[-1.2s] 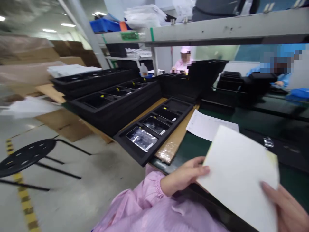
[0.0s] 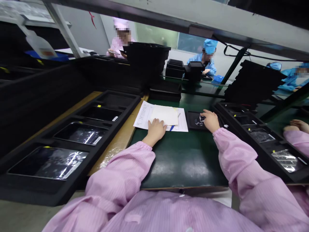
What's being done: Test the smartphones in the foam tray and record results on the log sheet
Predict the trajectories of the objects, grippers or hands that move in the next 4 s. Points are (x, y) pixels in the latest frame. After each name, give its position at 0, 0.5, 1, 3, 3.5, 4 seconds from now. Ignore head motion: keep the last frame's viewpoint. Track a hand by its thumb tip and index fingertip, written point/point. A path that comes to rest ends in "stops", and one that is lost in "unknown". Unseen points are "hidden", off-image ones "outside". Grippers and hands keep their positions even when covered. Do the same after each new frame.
black foam tray holding four smartphones: (258, 135) (258, 135) (259, 132) hidden (172, 165) (177, 164)
left hand: (166, 126)/(164, 124) (174, 150)/(175, 138) (184, 168)/(188, 157) unknown
right hand: (206, 118)/(199, 116) (271, 140)/(282, 130) outside/(301, 158) (266, 184)/(271, 190) outside/(281, 163) (249, 166)/(245, 160)

